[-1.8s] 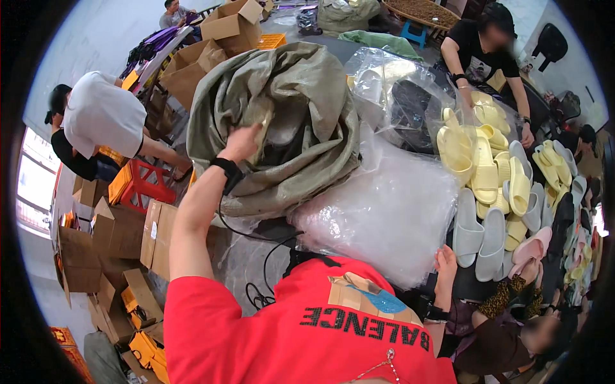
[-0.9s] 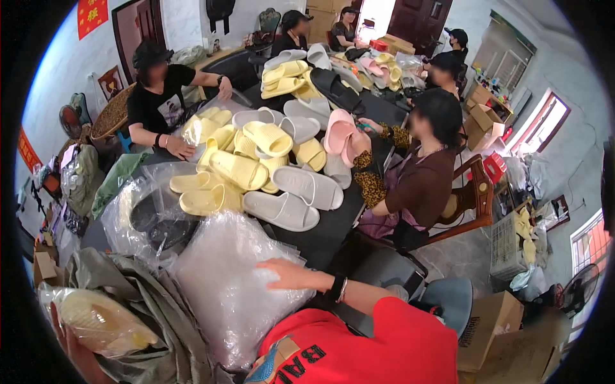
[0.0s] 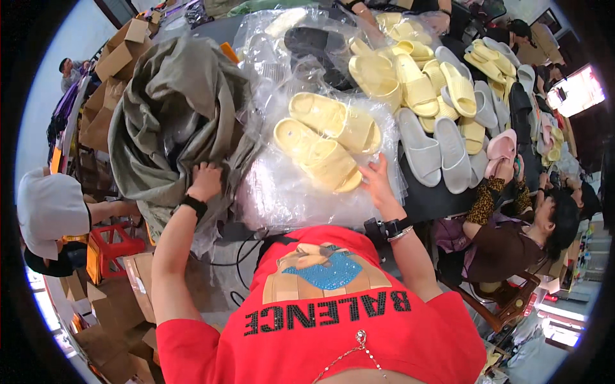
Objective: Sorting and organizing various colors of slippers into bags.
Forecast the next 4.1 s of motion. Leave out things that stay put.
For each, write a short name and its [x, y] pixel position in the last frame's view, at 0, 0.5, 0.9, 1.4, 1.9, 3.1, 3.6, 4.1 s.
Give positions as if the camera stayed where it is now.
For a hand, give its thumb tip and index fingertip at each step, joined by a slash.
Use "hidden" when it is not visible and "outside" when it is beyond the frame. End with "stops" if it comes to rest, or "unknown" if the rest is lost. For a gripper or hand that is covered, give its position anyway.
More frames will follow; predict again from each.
pair of yellow slippers: [327, 139] [323, 140] [323, 150] [331, 181] [322, 179] [310, 171] [319, 168] [316, 170]
clear plastic bag: [327, 137] [330, 134] [340, 146] [342, 175] [335, 170] [331, 158] [320, 157] [314, 161]
left hand: [224, 178]/[226, 165] [294, 101]/[290, 96] [316, 122]/[317, 121] [292, 198]/[299, 185] [304, 182]/[312, 172] [307, 178]/[313, 162] [321, 176]/[330, 156] [316, 171]/[323, 158]
right hand: [361, 166]/[381, 155] [361, 158]/[375, 150] [361, 158]/[370, 150] [366, 166]/[369, 160] [370, 151]/[362, 154] [387, 150]/[381, 153] [377, 187]/[378, 181] [376, 190]/[377, 182]

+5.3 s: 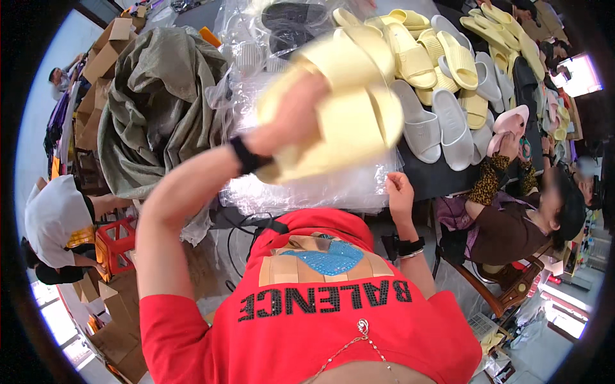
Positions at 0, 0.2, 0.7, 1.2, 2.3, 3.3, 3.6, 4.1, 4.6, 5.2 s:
pair of yellow slippers: [329, 110] [336, 130] [311, 157] [284, 133] [489, 47] hidden hidden hidden hidden hidden
pair of light grey slippers: hidden hidden hidden hidden hidden [169, 121] [134, 96] [106, 107] [219, 84] [317, 137]
clear plastic bag: [317, 168] [311, 146] [309, 140] [316, 144] [316, 144] [316, 144] [316, 144] [316, 144] hidden hidden
clear plastic bag: hidden hidden hidden hidden hidden [169, 121] [130, 100] [99, 115] [211, 94] [314, 137]
left hand: [316, 110]/[323, 93] [332, 128]/[339, 121] [305, 157]/[312, 148] [272, 142]/[279, 133] [266, 158]/[271, 149] [160, 136]/[155, 121] [106, 95]/[108, 98] [54, 81]/[59, 77] [96, 132]/[108, 111] [257, 148]/[260, 148]
right hand: [388, 181]/[387, 177] [385, 187]/[385, 185] [339, 193]/[355, 160] [350, 175]/[362, 145] [398, 127]/[406, 111] [381, 163]/[391, 145] [381, 163]/[391, 144] [381, 163]/[390, 145] [382, 147]/[381, 128] [380, 162]/[385, 156]

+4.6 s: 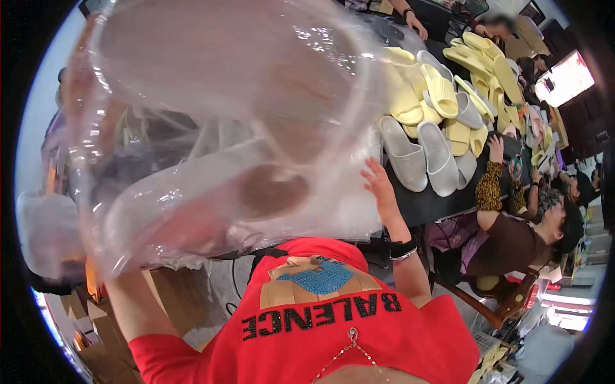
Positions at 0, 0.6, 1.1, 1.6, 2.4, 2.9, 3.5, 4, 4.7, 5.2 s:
pair of light grey slippers: [231, 125] [313, 174] [311, 179] [320, 186] [325, 184] [249, 163] [334, 178] [303, 181] [326, 200] [468, 99]
clear plastic bag: [226, 134] [312, 173] [309, 178] [314, 184] [316, 182] [343, 180] [305, 180] [313, 179] [310, 175] [310, 175]
left hand: [117, 157]/[129, 138] [258, 183]/[259, 183] [254, 217]/[273, 194] [293, 201]/[305, 182] [303, 192]/[307, 178] [231, 173]/[231, 162] [327, 174]/[329, 166] [293, 186]/[297, 177] [315, 211]/[324, 199] [302, 190]/[310, 183]
right hand: [373, 181]/[372, 163] [372, 195]/[376, 188] [381, 195]/[380, 193] [376, 205]/[380, 196] [370, 202]/[370, 204] [418, 204]/[414, 207] [370, 212]/[371, 203] [333, 232]/[343, 200] [364, 215]/[363, 196] [472, 135]/[489, 139]

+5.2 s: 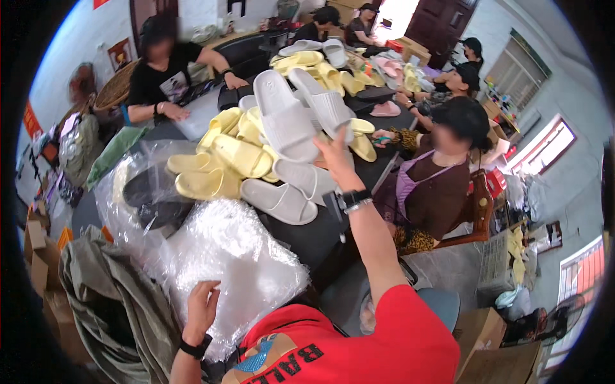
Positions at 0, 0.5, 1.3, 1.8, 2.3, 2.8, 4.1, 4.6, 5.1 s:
pair of light grey slippers: [303, 110] [326, 106] stops
pair of black slippers: hidden hidden hidden hidden hidden hidden [58, 304] [219, 267] [220, 266]
clear plastic bag: hidden hidden hidden hidden hidden hidden [70, 310] [221, 267] [224, 267]
large grey-green woven sack: [115, 312] [115, 312] [115, 312] [116, 320] [125, 329] stops
left hand: [216, 292]/[217, 283] [181, 313]/[172, 306] [178, 311]/[172, 307] [129, 321]/[120, 313] [125, 318]/[117, 313] [129, 323]/[123, 313] unknown
right hand: [315, 144]/[337, 131] [268, 251]/[273, 229] [267, 250]/[275, 225] [274, 303]/[256, 276] [266, 306]/[247, 280] [266, 307]/[248, 281] [265, 292]/[250, 270] [267, 261]/[265, 249] [265, 272]/[265, 248]

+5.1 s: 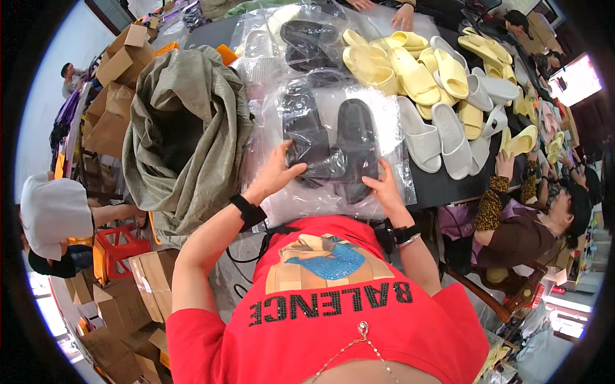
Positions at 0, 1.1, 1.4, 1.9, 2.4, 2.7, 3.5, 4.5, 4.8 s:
pair of black slippers: [332, 142] [342, 140] [332, 165] [328, 161] [325, 149] [326, 158] [276, 155] [308, 155] [314, 160]
clear plastic bag: [334, 146] [339, 143] [322, 168] [328, 162] [334, 152] [330, 164] [341, 157] [347, 155] [345, 145]
left hand: [302, 166]/[291, 146] [294, 135]/[296, 127] [269, 170]/[284, 162] [308, 175]/[321, 152] [304, 155]/[317, 142] [313, 159]/[324, 140] [257, 161]/[258, 154] [303, 158]/[300, 151] [305, 163]/[304, 156]
right hand: [366, 178]/[379, 160] [405, 160]/[422, 152] [387, 171]/[396, 157] [378, 168]/[375, 167] [391, 162]/[392, 162] [365, 172]/[377, 159] [422, 180]/[419, 182] [377, 178]/[378, 177] [375, 134]/[379, 130]

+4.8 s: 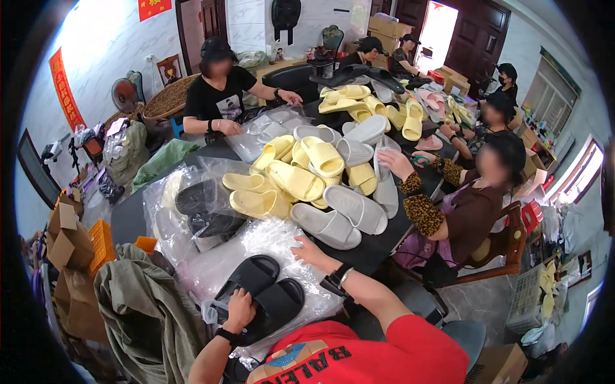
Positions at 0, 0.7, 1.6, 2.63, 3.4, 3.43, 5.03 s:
pair of black slippers: [259, 298] [255, 302] [249, 301] [227, 276] [262, 282] [266, 281] [368, 138]
clear plastic bag: [274, 274] [263, 275] [262, 282] [274, 291] [271, 285] stops
left hand: [255, 303]/[250, 298] [250, 311]/[246, 307] [245, 310]/[238, 304] [221, 282]/[219, 276] [253, 298]/[250, 291] [257, 297]/[254, 289] [267, 323]/[264, 304]
right hand: [291, 249]/[293, 242] [283, 252]/[286, 249] [290, 237]/[290, 239] [315, 274]/[318, 259] [325, 280]/[320, 266] [323, 279]/[319, 264] [346, 193]/[346, 187]

